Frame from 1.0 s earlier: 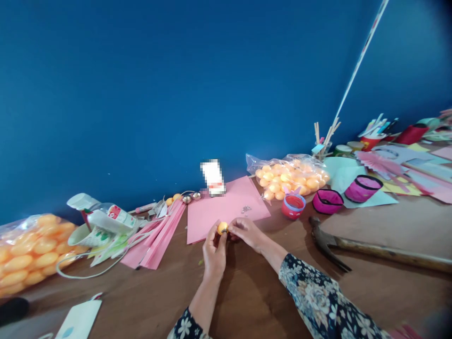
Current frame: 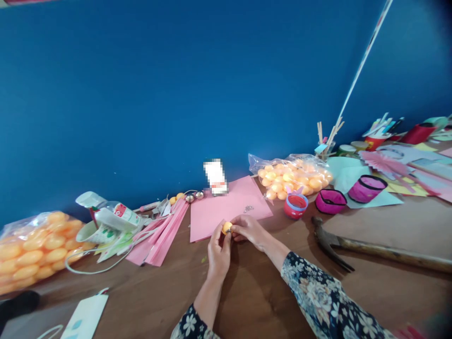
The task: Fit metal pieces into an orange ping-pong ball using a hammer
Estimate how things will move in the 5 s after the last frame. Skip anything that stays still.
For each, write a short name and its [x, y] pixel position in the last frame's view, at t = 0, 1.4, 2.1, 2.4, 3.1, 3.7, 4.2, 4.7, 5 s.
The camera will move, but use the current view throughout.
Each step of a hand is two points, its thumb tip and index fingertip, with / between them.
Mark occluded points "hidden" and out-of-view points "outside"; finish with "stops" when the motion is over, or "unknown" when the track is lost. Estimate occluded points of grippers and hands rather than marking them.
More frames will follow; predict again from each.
small silver metal cap: [247, 209] [247, 209] hidden hidden [233, 227] [230, 230] stops
left hand: [230, 234]/[224, 222] [224, 230]/[223, 221] [216, 231]/[221, 220] [224, 231]/[220, 219] [219, 229]/[217, 219] [222, 230]/[219, 220] stops
right hand: [231, 227]/[233, 224] [256, 206]/[252, 205] [252, 213]/[247, 214] [242, 219]/[239, 218] [233, 226]/[232, 226] stops

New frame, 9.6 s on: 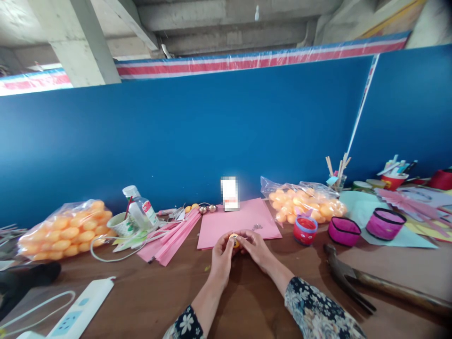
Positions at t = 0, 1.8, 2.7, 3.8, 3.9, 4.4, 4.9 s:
orange ping-pong ball: [234, 241] [238, 242] [243, 252] stops
claw hammer with wooden handle: [394, 290] [376, 338] hidden [288, 328] [290, 326] [289, 326] [292, 329]
small silver metal cap: [234, 236] [240, 237] [245, 250] hidden hidden hidden hidden
left hand: [233, 238]/[233, 232] [234, 239]/[236, 231] [238, 255]/[238, 240] [240, 257]/[241, 242] [240, 256]/[241, 243] [238, 254]/[241, 247] [242, 259]/[240, 242]
right hand: [238, 236]/[234, 234] outside/[369, 333] unknown

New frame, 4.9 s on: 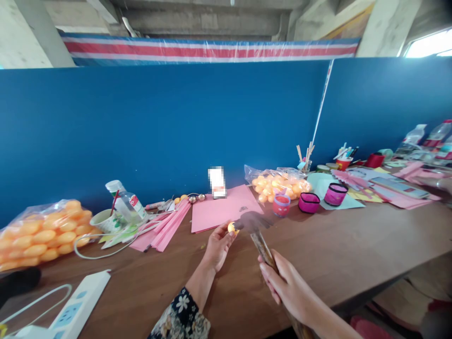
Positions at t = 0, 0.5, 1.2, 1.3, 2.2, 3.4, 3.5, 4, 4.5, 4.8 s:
claw hammer with wooden handle: [272, 267] [271, 266] [276, 267] [276, 265] [275, 268] [276, 268] [277, 266] [304, 258] [336, 252] [343, 253]
right hand: [262, 263]/[260, 266] [263, 263]/[263, 268] [266, 262]/[267, 269] [267, 263]/[267, 270] [267, 264]/[267, 270] [267, 266]/[267, 273] [268, 265]/[267, 270] [298, 261]/[298, 261] [326, 253]/[320, 246] [326, 251]/[320, 244]

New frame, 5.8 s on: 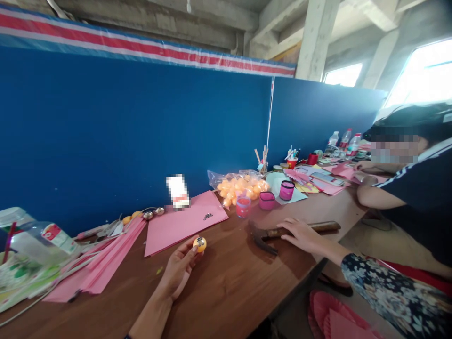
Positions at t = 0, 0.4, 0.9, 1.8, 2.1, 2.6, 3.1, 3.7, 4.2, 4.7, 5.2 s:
orange ping-pong ball: [200, 245] [199, 245] [197, 244] [190, 239] stops
small silver metal cap: [201, 242] [201, 242] [196, 240] [189, 238] [187, 238] [188, 239] [187, 239] [186, 240] [187, 240] hidden hidden
left hand: [198, 248]/[198, 235] [197, 247]/[199, 236] [191, 244]/[197, 236] [188, 243]/[188, 233] [186, 242]/[185, 232] [187, 241]/[186, 234] [189, 242]/[187, 234] [188, 241]/[188, 233] [189, 241]/[190, 233] [188, 241]/[189, 235] [185, 240]/[190, 237]
right hand: [283, 236]/[277, 228] [283, 236]/[278, 230] [282, 237]/[276, 230] [197, 244]/[189, 235] [194, 244]/[186, 233] [194, 247]/[191, 236] [194, 246]/[192, 237] [190, 246]/[189, 236] [191, 246]/[190, 238] [191, 251]/[190, 238] [191, 251]/[191, 239]

